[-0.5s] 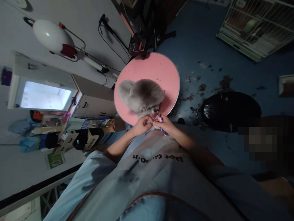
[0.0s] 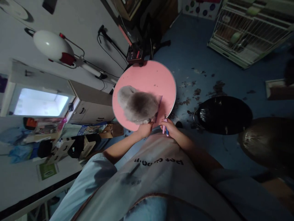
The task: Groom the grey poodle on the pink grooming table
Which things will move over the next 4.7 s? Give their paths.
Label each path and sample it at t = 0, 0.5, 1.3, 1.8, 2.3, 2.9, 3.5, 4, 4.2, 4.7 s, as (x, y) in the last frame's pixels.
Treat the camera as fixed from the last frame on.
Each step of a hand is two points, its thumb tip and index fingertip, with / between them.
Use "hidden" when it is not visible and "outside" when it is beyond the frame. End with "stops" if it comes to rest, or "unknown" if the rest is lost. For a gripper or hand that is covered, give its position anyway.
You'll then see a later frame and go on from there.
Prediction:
grey poodle: (137, 106) (128, 110) (93, 116) (87, 108) (81, 107) (77, 107) (79, 105) (80, 106) (80, 106) (83, 105)
pink-handled nail clippers: (165, 126) (172, 128) (125, 113) (127, 108) (128, 102) (128, 100) (125, 106) (129, 104) (126, 111) (129, 110)
left hand: (152, 124)/(153, 122) (158, 117)/(156, 116) (110, 123)/(119, 114) (109, 116)/(120, 108) (113, 110)/(118, 104) (112, 111)/(117, 104) (116, 111)/(121, 102) (116, 112)/(119, 99) (117, 112)/(119, 98) (122, 112)/(121, 95)
right hand: (159, 123)/(161, 121) (167, 123)/(169, 121) (128, 110)/(113, 103) (132, 105)/(117, 96) (129, 99)/(118, 90) (126, 98)/(118, 90) (125, 103)/(112, 93) (130, 101)/(117, 91) (129, 107)/(114, 97) (129, 106)/(119, 97)

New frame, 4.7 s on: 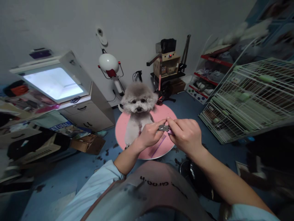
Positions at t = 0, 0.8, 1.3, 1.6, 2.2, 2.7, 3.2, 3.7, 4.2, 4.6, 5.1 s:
grey poodle: (138, 111) (141, 110) (142, 110) (142, 109) (142, 106) (138, 109) (136, 110) (137, 111) (139, 109) (143, 105) (147, 101)
pink-handled nail clippers: (168, 130) (174, 131) (184, 130) (188, 132) (188, 131) (177, 130) (173, 131) (189, 119) (181, 134) (177, 126) (178, 116)
left hand: (163, 128)/(169, 119) (158, 122)/(162, 114) (168, 129)/(170, 126) (171, 133)/(172, 130) (172, 132)/(176, 131) (171, 132)/(171, 133) (169, 133)/(171, 134) (165, 133)/(170, 131) (165, 132)/(169, 132) (139, 135)/(142, 125) (133, 130)/(133, 128)
right hand: (170, 127)/(165, 119) (167, 130)/(167, 130) (174, 129)/(176, 130) (176, 130)/(178, 132) (180, 131)/(182, 131) (179, 121)/(174, 122) (175, 124)/(173, 125) (185, 120)/(183, 115) (170, 136)/(174, 130) (168, 125)/(170, 124) (167, 115)/(170, 115)

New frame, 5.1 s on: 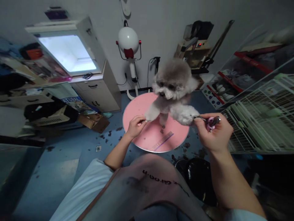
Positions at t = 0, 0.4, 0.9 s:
pink-handled nail clippers: (211, 123) (221, 125) (231, 127)
left hand: (146, 122)/(146, 119) (142, 108)/(141, 108) (147, 107)/(145, 109)
right hand: (196, 118)/(198, 118) (204, 118)/(206, 119) (213, 120)/(214, 121)

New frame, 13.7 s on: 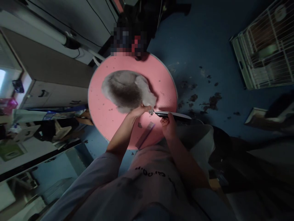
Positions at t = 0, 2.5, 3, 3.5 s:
white and black electric trimmer: (173, 115) hidden hidden (157, 129)

